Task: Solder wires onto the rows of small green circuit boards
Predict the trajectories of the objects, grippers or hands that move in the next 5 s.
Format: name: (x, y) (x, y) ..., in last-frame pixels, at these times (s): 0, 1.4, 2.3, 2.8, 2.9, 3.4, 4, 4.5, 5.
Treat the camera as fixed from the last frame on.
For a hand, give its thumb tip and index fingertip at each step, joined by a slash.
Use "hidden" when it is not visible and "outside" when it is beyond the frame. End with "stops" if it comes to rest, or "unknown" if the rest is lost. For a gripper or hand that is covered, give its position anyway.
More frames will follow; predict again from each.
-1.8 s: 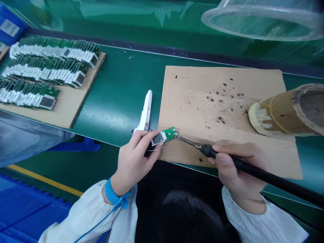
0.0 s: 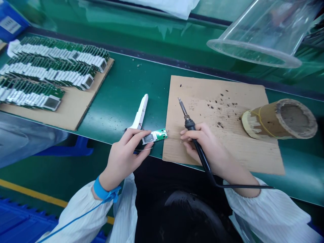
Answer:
black soldering iron: (196, 144) (189, 137) (219, 144) (218, 148) (218, 148) (218, 152) (215, 151) stops
green circuit board wired to white casing: (154, 136) (155, 134) (159, 130) stops
left hand: (149, 142)/(150, 132) (151, 139)/(151, 129) (153, 134)/(155, 125) stops
right hand: (187, 144)/(180, 138) (177, 134)/(175, 130) (199, 140)/(208, 122) unknown

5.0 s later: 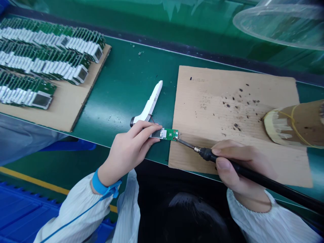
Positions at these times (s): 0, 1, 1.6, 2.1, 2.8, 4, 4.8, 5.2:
black soldering iron: (239, 168) (238, 168) (238, 167) (241, 166) (239, 167) (246, 169) (239, 169) (246, 170)
right hand: (212, 157)/(215, 157) (212, 156)/(215, 158) (211, 156)/(215, 157) (214, 156)/(217, 153) (211, 157)/(215, 156) (219, 160)/(222, 155) (211, 154)/(215, 158) (215, 157)/(220, 158)

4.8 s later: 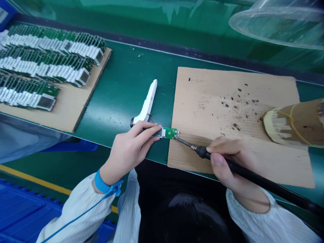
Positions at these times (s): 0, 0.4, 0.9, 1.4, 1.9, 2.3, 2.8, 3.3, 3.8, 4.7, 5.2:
black soldering iron: (236, 167) (243, 168) (260, 157) (263, 156) (266, 155) hidden outside hidden hidden outside outside
green circuit board wired to white casing: (165, 133) (165, 133) (155, 116) (156, 109) (161, 108) (216, 90) (322, 120) outside outside (320, 120) (315, 120)
left hand: (157, 137)/(160, 127) (157, 137)/(160, 127) (148, 122)/(155, 116) (142, 111)/(149, 111) (150, 111)/(154, 109) (216, 101)/(214, 84) (306, 125)/(316, 113) (310, 123)/(323, 111) (309, 124)/(323, 113) (303, 123)/(318, 112) (295, 122)/(317, 116)
right hand: (208, 153)/(212, 157) (213, 157)/(217, 157) (257, 151)/(252, 145) unknown

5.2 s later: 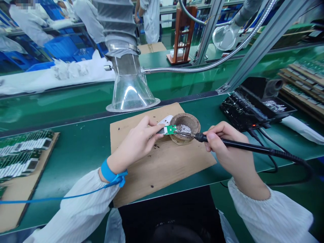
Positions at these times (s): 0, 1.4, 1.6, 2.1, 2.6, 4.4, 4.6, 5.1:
black soldering iron: (222, 142) (205, 107) (204, 107) (204, 108) (202, 110) hidden (321, 124) (320, 86)
green circuit board wired to white casing: (167, 129) (168, 129) (168, 129) (167, 129) (167, 129) (130, 135) (129, 138) (126, 138)
thin solder wire: hidden hidden hidden hidden hidden (104, 195) (103, 196) (98, 198)
left hand: (160, 134)/(167, 127) (161, 133)/(167, 126) (161, 133)/(167, 126) (161, 134)/(166, 126) (160, 134)/(166, 126) (119, 139)/(123, 134) (121, 142)/(123, 136) (115, 144)/(118, 137)
right hand: (206, 131)/(207, 138) (199, 97)/(199, 109) (198, 98)/(198, 109) (196, 100)/(199, 111) (196, 102)/(198, 112) unknown

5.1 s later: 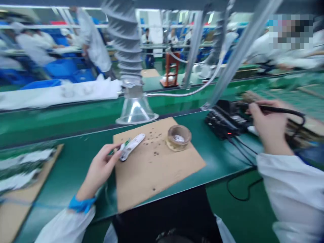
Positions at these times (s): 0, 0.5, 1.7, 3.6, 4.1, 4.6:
black soldering iron: (258, 107) hidden hidden (246, 111) stops
green circuit board wired to white casing: (131, 146) (116, 150) (105, 152) hidden hidden (59, 138)
green circuit board wired to white casing: hidden hidden hidden (269, 135) outside (162, 181)
left hand: (122, 151)/(123, 146) (112, 154)/(116, 148) (114, 151)/(116, 145) unknown

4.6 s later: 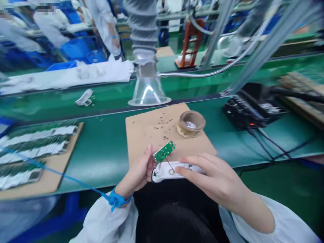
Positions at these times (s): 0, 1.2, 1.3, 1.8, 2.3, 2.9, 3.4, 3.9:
green circuit board wired to white casing: (171, 164) (159, 175) (160, 176) (160, 175) (155, 169) (156, 169) stops
left hand: (153, 144)/(170, 156) (145, 155)/(153, 177) (146, 156)/(151, 179) (146, 157)/(153, 179) (145, 162)/(155, 165) (144, 170)/(154, 166) (146, 174)/(155, 166) (151, 179)/(158, 168)
right hand: (191, 172)/(177, 169) (174, 156)/(168, 151) (170, 158)/(165, 152) (168, 167)/(164, 158) (170, 168)/(161, 168) (171, 166)/(166, 158) (172, 166)/(167, 161) (172, 163)/(168, 159)

